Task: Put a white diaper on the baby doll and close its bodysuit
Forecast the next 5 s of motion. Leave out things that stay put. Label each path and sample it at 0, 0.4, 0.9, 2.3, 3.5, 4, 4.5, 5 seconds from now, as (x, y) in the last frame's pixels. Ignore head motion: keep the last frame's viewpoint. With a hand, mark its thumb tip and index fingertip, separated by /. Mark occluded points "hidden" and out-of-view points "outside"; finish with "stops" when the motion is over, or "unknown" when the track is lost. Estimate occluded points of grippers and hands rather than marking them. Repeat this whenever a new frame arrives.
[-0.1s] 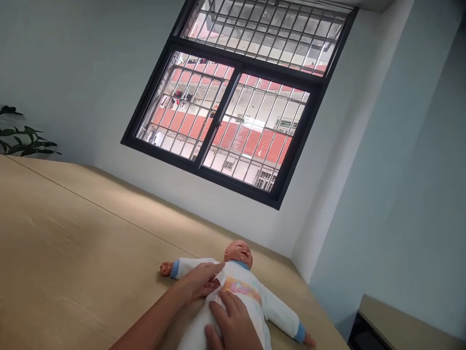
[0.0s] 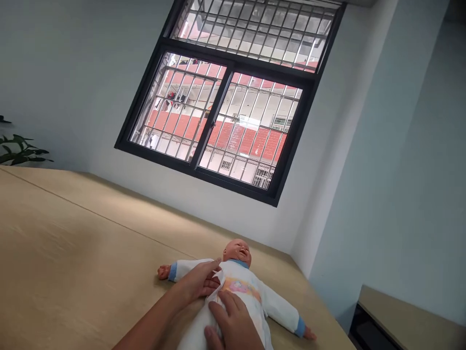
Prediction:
white diaper with pastel print: (236, 305) (233, 321) (239, 327) (242, 320) (241, 326) stops
left hand: (223, 258)/(221, 272) (233, 291)/(239, 294) (218, 304)/(238, 291) (224, 302)/(226, 305) (239, 302)/(239, 280) (239, 302)/(239, 282) (239, 303)/(245, 290) (239, 302)/(244, 291)
right hand: (203, 333)/(205, 309) (236, 316)/(232, 326) (275, 341)/(266, 326) (263, 322)/(277, 340) (263, 320)/(257, 320) stops

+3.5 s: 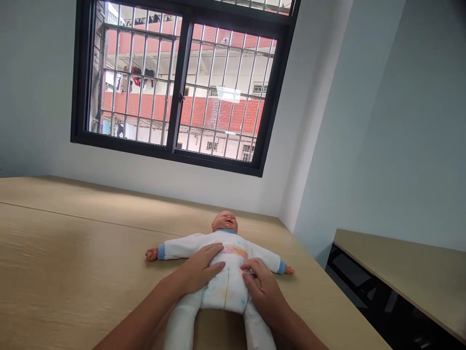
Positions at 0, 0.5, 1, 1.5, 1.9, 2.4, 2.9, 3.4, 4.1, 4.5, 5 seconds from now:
left hand: (224, 263)/(225, 246) (224, 263)/(225, 247) (224, 264)/(230, 252) (223, 263)/(229, 254) (225, 264)/(231, 258) (224, 262)/(223, 260) (223, 258)/(218, 263) (223, 259)/(223, 262) (222, 258)/(222, 260) (222, 260)/(225, 258) (223, 261)/(225, 259)

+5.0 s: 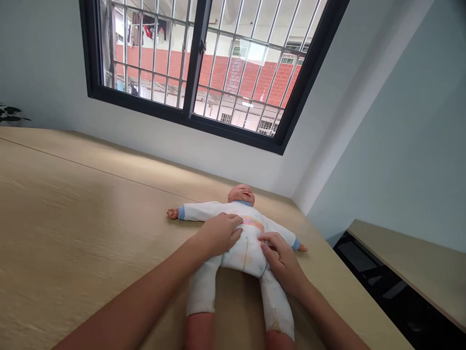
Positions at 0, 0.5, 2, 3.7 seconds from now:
right hand: (263, 244)/(258, 242) (263, 244)/(258, 241) (266, 244)/(262, 243) (264, 227)/(268, 238)

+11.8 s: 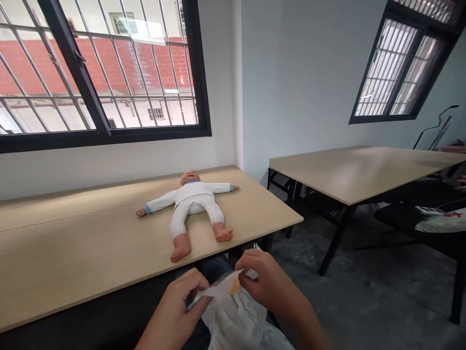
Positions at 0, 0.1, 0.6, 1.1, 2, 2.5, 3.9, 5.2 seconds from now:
white diaper with pastel print: (233, 311) (233, 312) (232, 321) (231, 313) (231, 302) (230, 306) (230, 309) (216, 324)
left hand: (209, 293)/(209, 300) (204, 291)/(212, 294) (210, 295)/(219, 302) (220, 285)/(226, 287) (226, 284)/(224, 288) (222, 285)/(222, 290) (223, 289)/(225, 291) (221, 285)/(221, 292)
right hand: (243, 275)/(238, 278) (242, 275)/(238, 278) (234, 282)/(232, 287) (235, 281)/(232, 285) (223, 299)/(235, 297) (227, 289)/(242, 302) (230, 285)/(242, 295) (224, 289)/(224, 299)

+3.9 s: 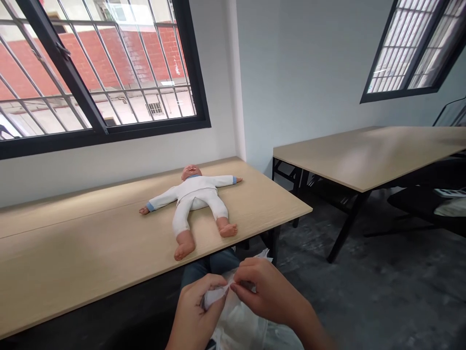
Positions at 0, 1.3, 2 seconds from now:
white diaper with pastel print: (236, 311) (224, 321) (232, 298)
left hand: (227, 290)/(230, 291) (227, 280)/(228, 287) (227, 271)/(228, 272)
right hand: (235, 285)/(248, 295) (230, 286)/(231, 296) (236, 262)/(235, 254)

